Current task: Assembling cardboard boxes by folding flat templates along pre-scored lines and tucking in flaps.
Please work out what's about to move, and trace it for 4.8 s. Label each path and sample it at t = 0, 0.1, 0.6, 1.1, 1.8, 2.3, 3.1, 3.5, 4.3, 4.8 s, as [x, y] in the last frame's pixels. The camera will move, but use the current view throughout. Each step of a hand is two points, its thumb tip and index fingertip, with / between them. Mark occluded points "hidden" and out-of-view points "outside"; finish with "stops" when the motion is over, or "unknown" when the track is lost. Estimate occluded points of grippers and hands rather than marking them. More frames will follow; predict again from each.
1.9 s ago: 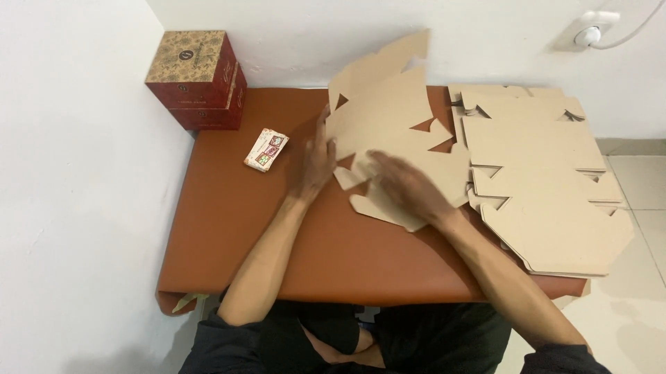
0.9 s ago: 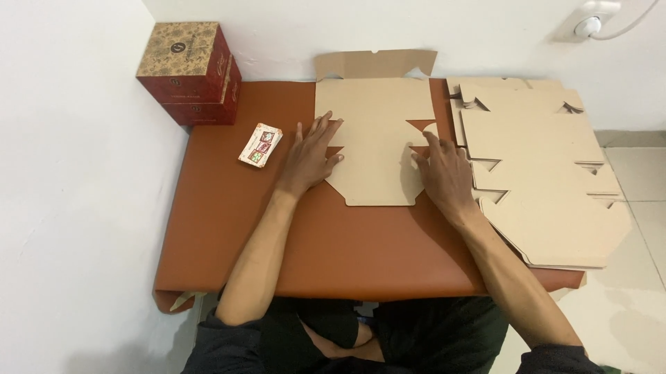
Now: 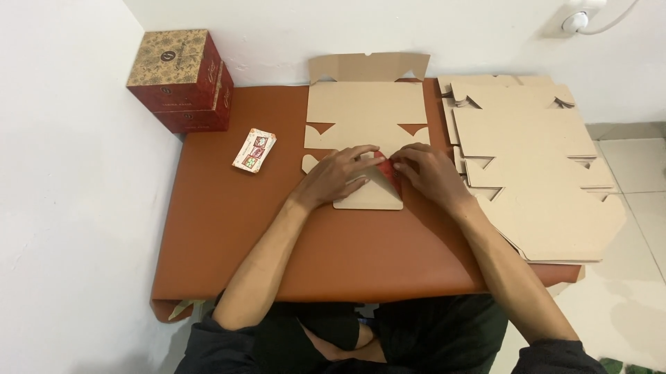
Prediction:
left hand: [364, 178]/[383, 159] [364, 180]/[380, 164] [368, 180]/[377, 172] [368, 181]/[376, 173] [367, 182]/[375, 173] [368, 183]/[375, 174] [314, 141]/[306, 144] [333, 148]/[339, 142] [332, 160]/[332, 157] [334, 155]/[332, 157]
right hand: [397, 167]/[394, 159] [394, 173]/[395, 160] [395, 190]/[393, 162] [398, 179]/[395, 163] [402, 184]/[399, 171] [407, 198]/[402, 173] [378, 175]/[373, 168] [376, 173]/[370, 160] [378, 175]/[363, 174] [377, 174]/[362, 174]

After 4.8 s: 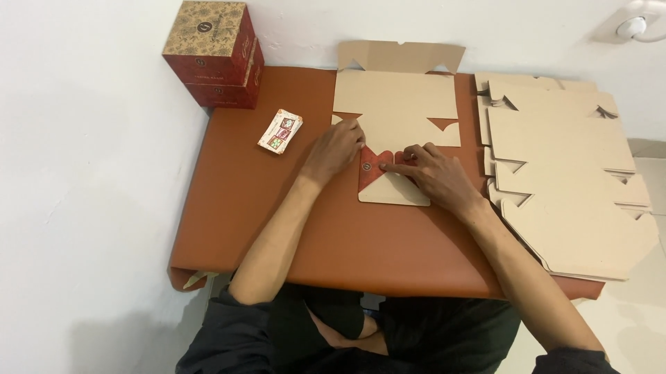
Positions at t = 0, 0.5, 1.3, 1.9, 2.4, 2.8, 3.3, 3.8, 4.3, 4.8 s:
left hand: [362, 144]/[358, 147] [358, 156]/[352, 156] [359, 175]/[355, 173] [360, 191]/[356, 188] [381, 187]/[395, 140] [365, 164]/[383, 148] [366, 172]/[351, 167] [368, 196]/[360, 178] stops
right hand: [404, 168]/[388, 167] [403, 168]/[388, 168] [403, 168]/[389, 169] [405, 170]/[390, 169] [409, 171]/[399, 138] [447, 163]/[424, 158] [403, 201]/[405, 178] [397, 195]/[401, 178] [381, 192]/[399, 175] [378, 197]/[396, 175]

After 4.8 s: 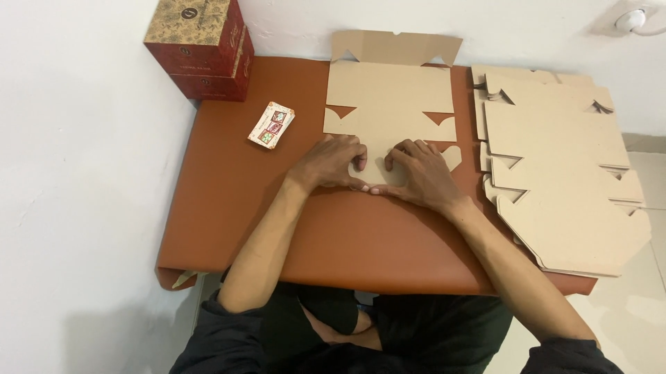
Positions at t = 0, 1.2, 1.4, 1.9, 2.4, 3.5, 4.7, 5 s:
left hand: [362, 191]/[358, 172] [363, 191]/[356, 170] [362, 191]/[355, 169] [378, 168]/[365, 160] [382, 177]/[385, 144] [390, 173]/[398, 149] [347, 135]/[347, 113] [341, 120]/[337, 109]
right hand: [373, 192]/[391, 169] [398, 202]/[389, 172] [404, 204]/[393, 167] [411, 154]/[415, 135] [417, 154]/[437, 117] [426, 145]/[420, 137] [410, 150]/[408, 146] [408, 152]/[409, 145]

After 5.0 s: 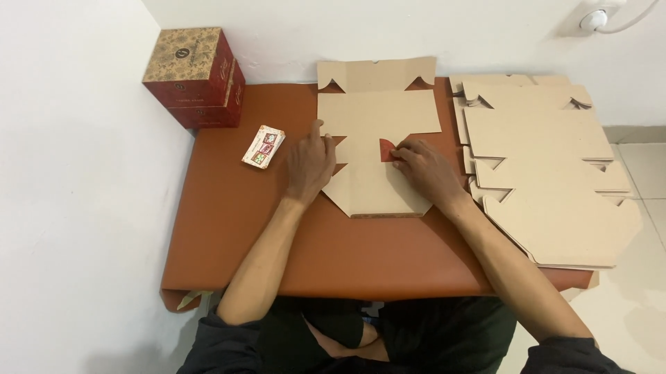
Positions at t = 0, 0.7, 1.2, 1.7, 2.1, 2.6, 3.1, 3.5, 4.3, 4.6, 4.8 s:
die-cut cardboard box template: [379, 137] [380, 137] [381, 137] [380, 136] [379, 136] [376, 138] [377, 135] [376, 136] [375, 140] [377, 128] [378, 123]
left hand: [327, 137]/[323, 127] [328, 149]/[331, 126] [329, 137]/[332, 117] [346, 155]/[351, 136] [346, 145]/[350, 144] [348, 154]/[347, 153] [351, 161]/[348, 152] [359, 164]/[348, 147] [365, 231]/[358, 215] [373, 175]/[374, 171] [361, 145]/[364, 141]
right hand: [394, 163]/[395, 156] [395, 163]/[396, 153] [396, 161]/[395, 152] [398, 161]/[381, 152] [396, 160]/[378, 158] [393, 162]/[376, 159] [394, 160]/[376, 157] [386, 167]/[379, 136] [422, 158]/[415, 137] [457, 145]/[441, 125] [431, 160]/[434, 131]

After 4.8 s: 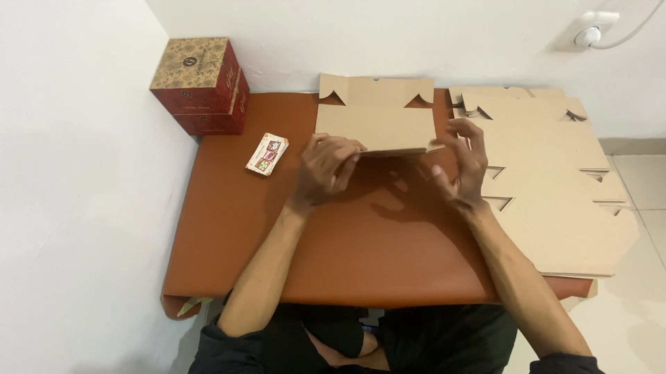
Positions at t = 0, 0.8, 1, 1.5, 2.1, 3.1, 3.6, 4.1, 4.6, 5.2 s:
die-cut cardboard box template: [377, 131] [399, 134] [396, 135] [378, 133] [375, 144] stops
left hand: [360, 153]/[363, 149] [355, 145]/[328, 124] [357, 156]/[324, 118] [348, 147]/[319, 111] [345, 155]/[325, 118] [358, 181]/[358, 165] stops
right hand: [430, 167]/[432, 139] [449, 136]/[475, 127] [449, 129]/[457, 124] [393, 154]/[418, 114] [391, 170]/[399, 153] [377, 180]/[372, 174] [380, 180]/[374, 172] [383, 183]/[380, 168] [387, 180]/[377, 178] [394, 175]/[386, 184]

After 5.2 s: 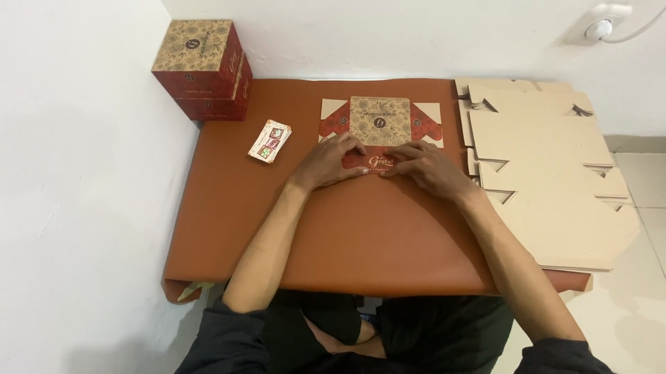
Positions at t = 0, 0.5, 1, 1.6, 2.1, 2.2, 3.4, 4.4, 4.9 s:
die-cut cardboard box template: [380, 135] [379, 139] [380, 133] [382, 138] [382, 147] [381, 147] [380, 148] [379, 148] [380, 164]
left hand: [362, 174]/[362, 157] [359, 152]/[346, 117] [356, 152]/[340, 95] [341, 145]/[352, 137] [331, 156]/[357, 155] [337, 158]/[359, 151] [367, 169]/[376, 147] [374, 166]/[374, 145] [363, 185]/[371, 164]
right hand: [398, 165]/[390, 174] [410, 161]/[393, 169] [405, 157]/[414, 117] [445, 125]/[441, 108] [417, 144]/[416, 158] [410, 147]/[412, 156] [392, 161]/[384, 151] [399, 161]/[400, 150] [400, 159]/[403, 155]

